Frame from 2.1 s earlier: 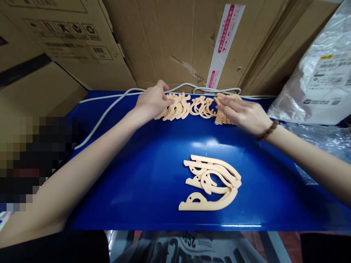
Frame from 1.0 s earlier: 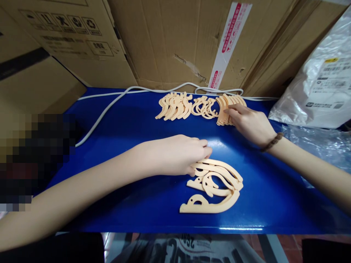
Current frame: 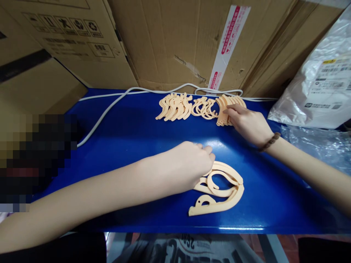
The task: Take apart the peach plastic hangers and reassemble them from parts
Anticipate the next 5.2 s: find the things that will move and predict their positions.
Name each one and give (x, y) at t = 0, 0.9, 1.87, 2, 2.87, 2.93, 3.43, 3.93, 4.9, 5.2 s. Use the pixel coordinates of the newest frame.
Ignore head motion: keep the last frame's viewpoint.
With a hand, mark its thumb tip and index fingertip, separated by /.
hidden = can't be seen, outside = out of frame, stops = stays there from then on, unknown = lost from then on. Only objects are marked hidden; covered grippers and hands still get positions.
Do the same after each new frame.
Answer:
peach folding hanger: (220, 190) (227, 169) (239, 125) (244, 122) (217, 72) (207, 73) (204, 88) (193, 100) (192, 103) (196, 97)
left hand: (196, 165)/(199, 169) (212, 138)/(211, 140) (203, 93)/(199, 102) (198, 95)/(195, 101) (203, 71)/(209, 88) (202, 81)/(205, 85) (196, 113)/(209, 102) (201, 103)/(201, 100) (207, 84)/(203, 100) unknown
right hand: (232, 117)/(224, 113) (213, 132)/(209, 134) (216, 100)/(219, 111) (217, 101)/(220, 112) (252, 65)/(264, 58) (242, 72)/(251, 60) (220, 89)/(217, 96) (235, 100)/(235, 104) (231, 99)/(230, 107) (200, 94)/(205, 112)

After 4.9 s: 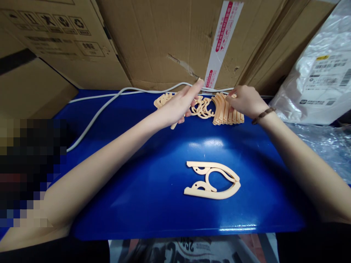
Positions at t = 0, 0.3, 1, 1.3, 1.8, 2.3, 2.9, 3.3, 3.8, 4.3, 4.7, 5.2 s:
peach folding hanger: (186, 102) (189, 95) (214, 82) (212, 83) (247, 104) (247, 73) (214, 81) (245, 89) (242, 108) hidden hidden hidden
peach folding hanger: (212, 180) (212, 180) (212, 180) (212, 180) (212, 180) (212, 180) (212, 180) (212, 180) (212, 180) (212, 180) (212, 180) (211, 155)
peach hanger hook: hidden hidden hidden hidden (197, 85) (198, 102) hidden hidden hidden hidden hidden hidden
short peach hanger end piece: hidden hidden hidden hidden hidden hidden hidden (186, 57) (154, 107) (155, 108) (149, 109) (149, 109)
right hand: (227, 97)/(226, 105) (193, 92)/(200, 110) (219, 84)/(218, 83) (215, 88)/(217, 89) (225, 77)/(221, 89) (256, 54)/(256, 49) (218, 82)/(219, 82) (237, 65)/(232, 78) (238, 104)/(232, 102) (234, 114)/(227, 110) (235, 113)/(227, 109) (210, 130)/(209, 127)

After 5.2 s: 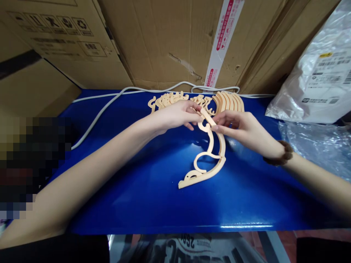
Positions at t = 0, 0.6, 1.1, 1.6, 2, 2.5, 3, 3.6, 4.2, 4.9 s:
peach folding hanger: (211, 153) (250, 135) (264, 120) (212, 88) (199, 94) (189, 102) (187, 104) (193, 107) (212, 95) (249, 91)
short peach hanger end piece: hidden (190, 102) (157, 104) hidden hidden hidden hidden hidden hidden hidden
long peach hanger arm: hidden hidden hidden hidden hidden (230, 99) (240, 104) (242, 115) hidden hidden
left hand: (203, 120)/(206, 118) (191, 84)/(192, 95) (161, 93)/(155, 99) (196, 83)/(196, 107) (200, 108)/(208, 97) (189, 120)/(197, 105) (197, 108)/(195, 106) (203, 94)/(193, 99) (196, 84)/(193, 103) (209, 85)/(202, 100)
right hand: (210, 128)/(210, 126) (216, 100)/(216, 116) (222, 87)/(211, 91) (243, 76)/(254, 72) (216, 94)/(215, 90) (220, 93)/(224, 106) (234, 95)/(235, 99) (214, 92)/(219, 105) (217, 91)/(212, 96) (254, 55)/(251, 55)

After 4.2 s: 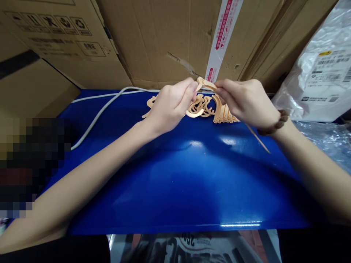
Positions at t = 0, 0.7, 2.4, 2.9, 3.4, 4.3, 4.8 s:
peach folding hanger: (211, 94) (248, 90) hidden (241, 107) (241, 107) hidden hidden
left hand: (195, 82)/(192, 102) (209, 84)/(201, 100) (152, 96)/(144, 102) (154, 95)/(154, 101) (156, 98)/(150, 96) (196, 147)/(196, 132) (198, 153)/(198, 131)
right hand: (217, 90)/(212, 95) (254, 53)/(251, 53) unknown

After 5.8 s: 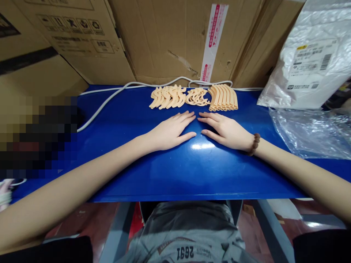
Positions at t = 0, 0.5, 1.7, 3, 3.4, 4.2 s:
peach hanger hook: hidden hidden hidden (197, 98) (197, 113) (193, 121)
left hand: (196, 134)/(195, 117) (196, 135)/(194, 118) (192, 130)/(194, 117) (192, 130)/(195, 117) (190, 123)/(193, 120) (193, 122)/(187, 127)
right hand: (202, 132)/(196, 120) (202, 132)/(196, 119) (202, 132)/(197, 119) (199, 96)/(202, 99) (201, 120)/(201, 122) (213, 118)/(204, 111)

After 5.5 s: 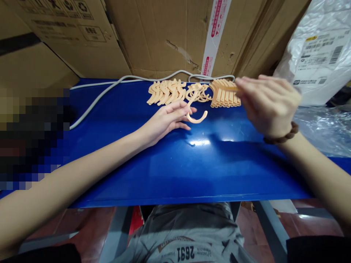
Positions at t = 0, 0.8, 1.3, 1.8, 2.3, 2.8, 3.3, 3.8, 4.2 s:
peach hanger hook: (194, 110) (199, 121) (199, 129) (211, 107) (210, 108) (212, 107) (214, 110) (212, 111) (211, 109)
long peach hanger arm: (228, 88) (192, 137) (196, 121) (191, 118) (191, 119) (190, 122) (189, 129) stops
left hand: (192, 110)/(189, 114) (197, 119)/(195, 126) (202, 128)/(194, 134) (192, 121)/(194, 118) (191, 124)/(192, 112) (192, 126)/(190, 118) (191, 133)/(187, 131) stops
right hand: (238, 97)/(231, 83) (194, 171)/(190, 164) (205, 125)/(205, 120) (206, 118)/(212, 125) (207, 115)/(210, 123) (207, 114)/(207, 120) (209, 115)/(211, 112) (208, 118)/(210, 112) (206, 115)/(210, 111)

